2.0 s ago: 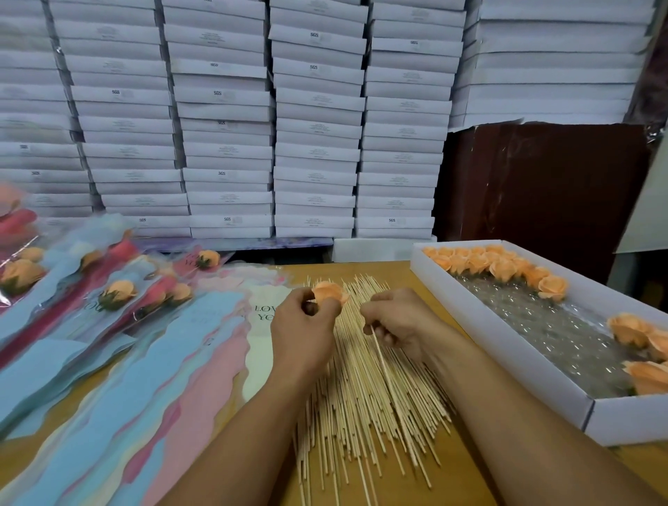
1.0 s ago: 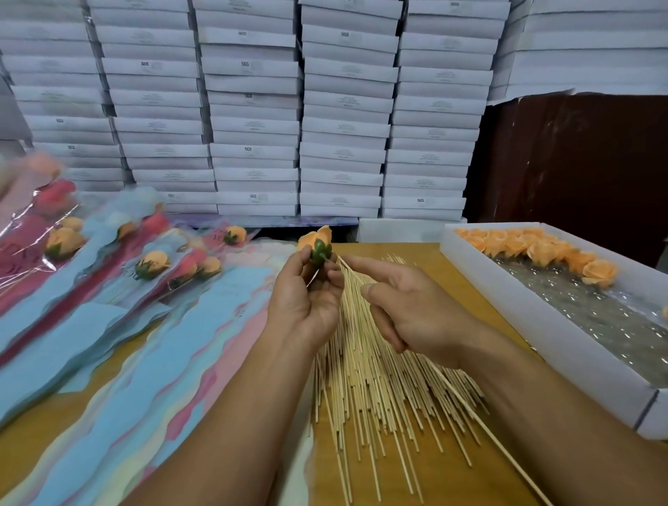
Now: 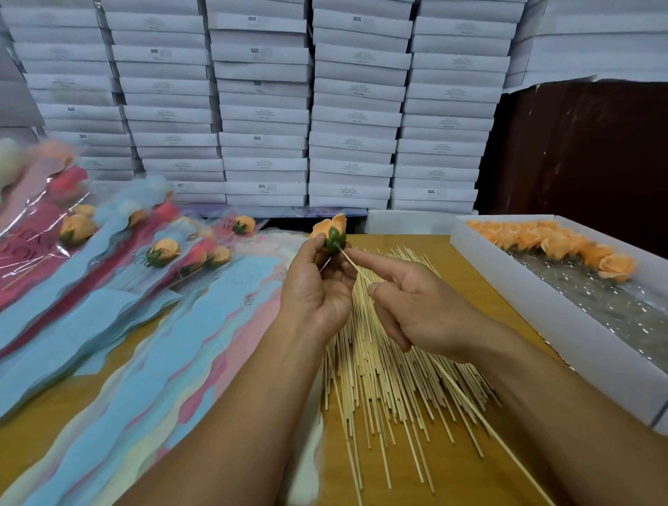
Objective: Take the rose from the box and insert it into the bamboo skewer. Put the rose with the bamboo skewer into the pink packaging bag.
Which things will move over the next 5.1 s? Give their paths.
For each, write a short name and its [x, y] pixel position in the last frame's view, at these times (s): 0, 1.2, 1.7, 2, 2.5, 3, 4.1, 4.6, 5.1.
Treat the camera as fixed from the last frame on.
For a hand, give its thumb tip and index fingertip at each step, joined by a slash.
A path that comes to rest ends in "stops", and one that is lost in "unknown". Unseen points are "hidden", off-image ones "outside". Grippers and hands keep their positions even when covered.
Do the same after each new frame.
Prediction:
orange rose head: [332, 233] [334, 243] [361, 236] [364, 243] [361, 244] [356, 257] [413, 219] [406, 223] [384, 239]
bamboo skewer: [447, 376] [429, 379] [440, 368] [443, 369] [444, 370] [453, 375] [457, 363] [455, 367] [464, 378]
pink LOVE YOU packaging bag: [248, 344] [248, 344] [248, 344] [248, 344] [248, 344] [257, 361] [416, 342] [429, 395] [386, 421]
left hand: [333, 238]/[343, 239] [337, 248]/[342, 246] [362, 274]/[357, 284] [253, 277]/[237, 284] [275, 315]/[282, 293] [269, 273]/[282, 269] [429, 378]/[343, 236] [387, 255]/[392, 324] [335, 296]/[322, 274]
right hand: [372, 286]/[341, 242] [366, 290]/[341, 247] [387, 279]/[369, 251] [386, 280]/[372, 254] [386, 283]/[371, 255] [389, 290]/[364, 297] [391, 270]/[411, 277] [380, 276]/[393, 279] [371, 287]/[388, 287]

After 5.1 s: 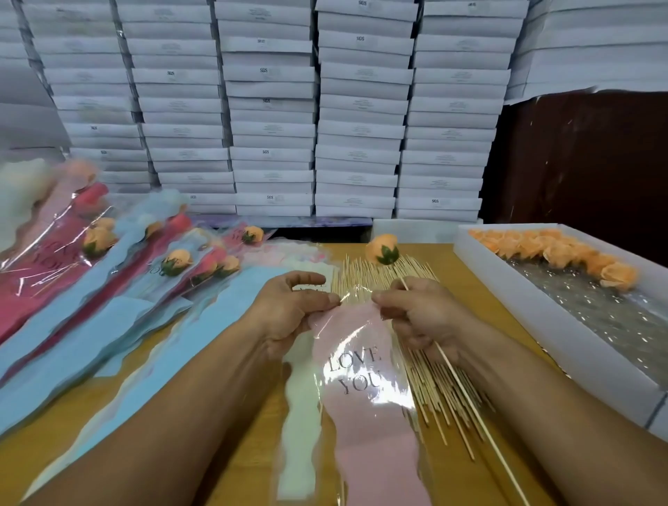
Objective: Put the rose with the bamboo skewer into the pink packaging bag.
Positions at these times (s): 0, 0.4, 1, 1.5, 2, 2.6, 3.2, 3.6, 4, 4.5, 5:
orange rose head: [383, 249] [387, 249] [382, 262] [389, 241] [413, 209] [387, 215] [346, 230] [371, 243] [376, 261] [349, 284] [342, 318]
bamboo skewer: [459, 384] [460, 382] [488, 392] [422, 347] [384, 285] [367, 308] [355, 366] [319, 364] [324, 382] [342, 399] [351, 408]
pink LOVE YOU packaging bag: [371, 417] [352, 430] [352, 453] [322, 460] [328, 468] [336, 477] [342, 451] [291, 440] [299, 465] [319, 458] [338, 453]
left hand: [336, 304]/[325, 283] [333, 313]/[336, 307] [330, 312]/[334, 307] [336, 330]/[341, 328] unknown
right hand: [370, 296]/[387, 296] [368, 315]/[390, 295] [400, 284]/[406, 300] [389, 268]/[381, 276] [408, 244]/[387, 239] [373, 257]/[360, 255] [341, 291]/[333, 289] [361, 248]/[343, 274] [373, 258]/[370, 254] [349, 269]/[345, 275] [336, 262]/[334, 302]

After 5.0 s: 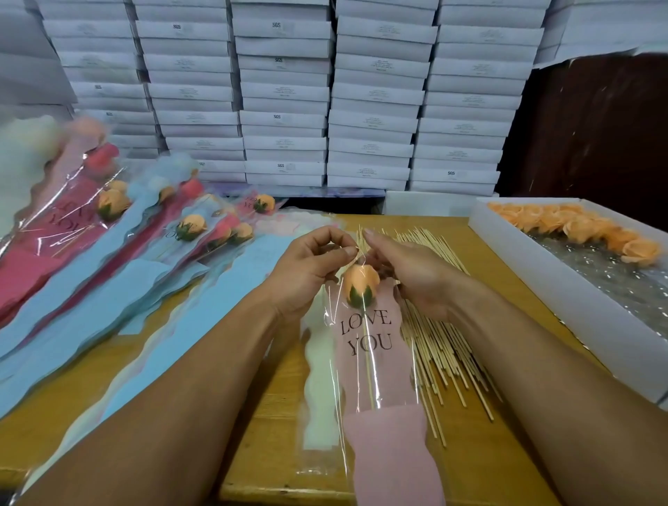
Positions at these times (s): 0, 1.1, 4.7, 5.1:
orange rose head: [361, 285] [398, 280] hidden [55, 177]
bamboo skewer: [369, 370] [369, 318] hidden hidden
pink LOVE YOU packaging bag: [381, 402] [344, 398] hidden outside
left hand: [352, 255]/[352, 254] [357, 268]/[342, 279] unknown
right hand: [357, 228]/[353, 268] [386, 261]/[385, 263] [338, 271]/[330, 279] [363, 256]/[354, 263]

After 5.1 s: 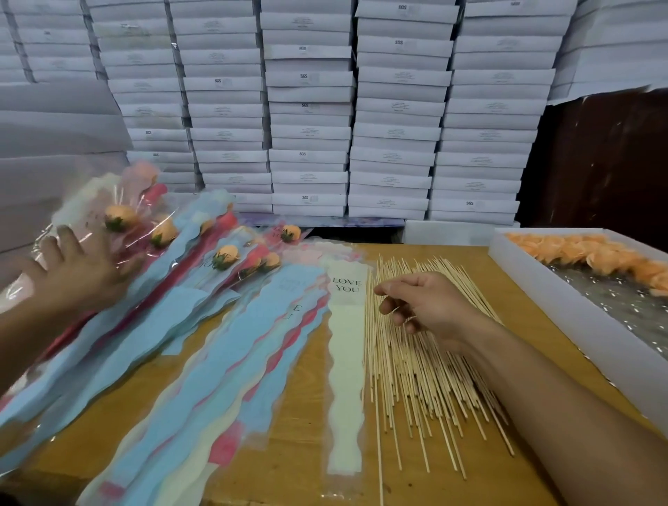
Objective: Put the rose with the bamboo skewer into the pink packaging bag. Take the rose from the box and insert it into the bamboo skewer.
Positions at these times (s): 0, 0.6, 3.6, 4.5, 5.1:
orange rose head: [120, 218] [97, 282] [97, 282] hidden hidden
pink LOVE YOU packaging bag: [57, 271] [4, 344] hidden hidden hidden
left hand: [141, 267]/[93, 243] [334, 261]/[306, 235] unknown
right hand: [383, 287]/[375, 294] [396, 280]/[387, 285] unknown

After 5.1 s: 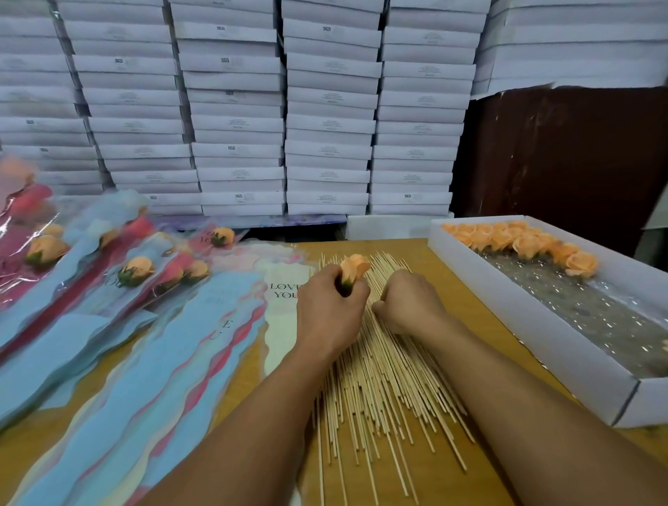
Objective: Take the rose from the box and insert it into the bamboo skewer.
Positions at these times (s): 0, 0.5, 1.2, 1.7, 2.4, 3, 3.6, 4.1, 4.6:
orange rose head: [352, 271] [337, 258] [307, 240] [302, 224] [309, 221] [311, 220] [322, 226] [321, 244] [356, 240]
bamboo skewer: hidden [394, 320] [409, 371] [427, 380] [416, 369] [414, 367] [424, 371] [439, 382] [434, 376]
left hand: [359, 274]/[353, 288] [342, 266]/[343, 286] [309, 234]/[333, 249] [305, 220]/[330, 236] [312, 222]/[329, 228] [316, 223]/[327, 228] [328, 234]/[338, 238] [329, 245]/[337, 256] [305, 273]/[302, 282]
right hand: [378, 304]/[390, 308] [384, 288]/[374, 286] [357, 273]/[333, 271] [346, 264]/[320, 256] [337, 264]/[316, 233] [339, 264]/[318, 231] [345, 267]/[327, 258] [348, 286]/[335, 308] [375, 272]/[357, 287]

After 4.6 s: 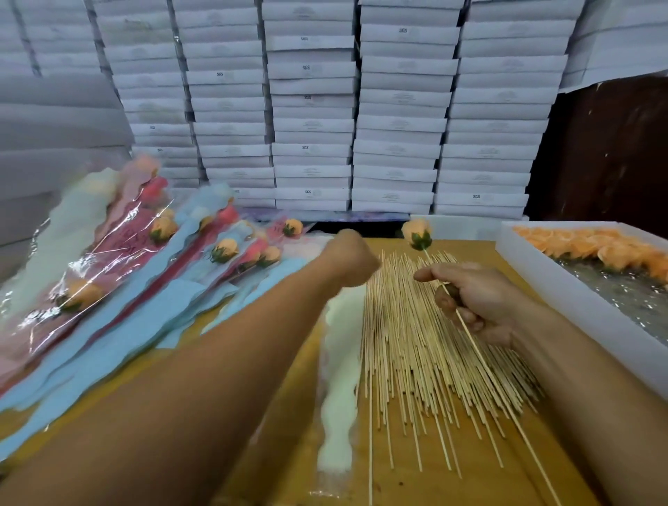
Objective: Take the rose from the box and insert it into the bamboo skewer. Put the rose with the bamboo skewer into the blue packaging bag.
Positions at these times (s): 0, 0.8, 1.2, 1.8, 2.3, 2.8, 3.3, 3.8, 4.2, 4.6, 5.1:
orange rose head: [417, 234] [401, 253] [405, 240] [434, 224] [417, 227] [420, 229] [419, 242] [408, 252] [399, 260] [424, 247] [404, 248]
bamboo skewer: [488, 373] [489, 378] [491, 377] [480, 371] [490, 373] [495, 380] [485, 386] [492, 389] [499, 387] [471, 388] [474, 386]
blue packaging bag: [266, 280] [295, 272] [238, 391] [416, 398] [391, 379] [397, 382] [401, 389] [431, 391] [395, 396] [411, 398] [383, 394]
left hand: [366, 262]/[363, 270] [297, 278]/[283, 298] [303, 266]/[301, 273] [419, 316]/[385, 325] [373, 268]/[363, 262] [365, 264]/[367, 242] [369, 271]/[368, 261] [361, 268]/[359, 270] [378, 274]/[364, 287] [373, 274]/[375, 267] [354, 267]/[358, 273]
right hand: [434, 266]/[415, 279] [423, 283]/[406, 296] [415, 284]/[408, 289] [411, 289]/[420, 274] [407, 296]/[407, 285] [405, 299]/[413, 286] [401, 304]/[412, 292] [403, 275]/[408, 294] [396, 283]/[389, 303] [396, 308]/[399, 298] [395, 303]/[401, 304]

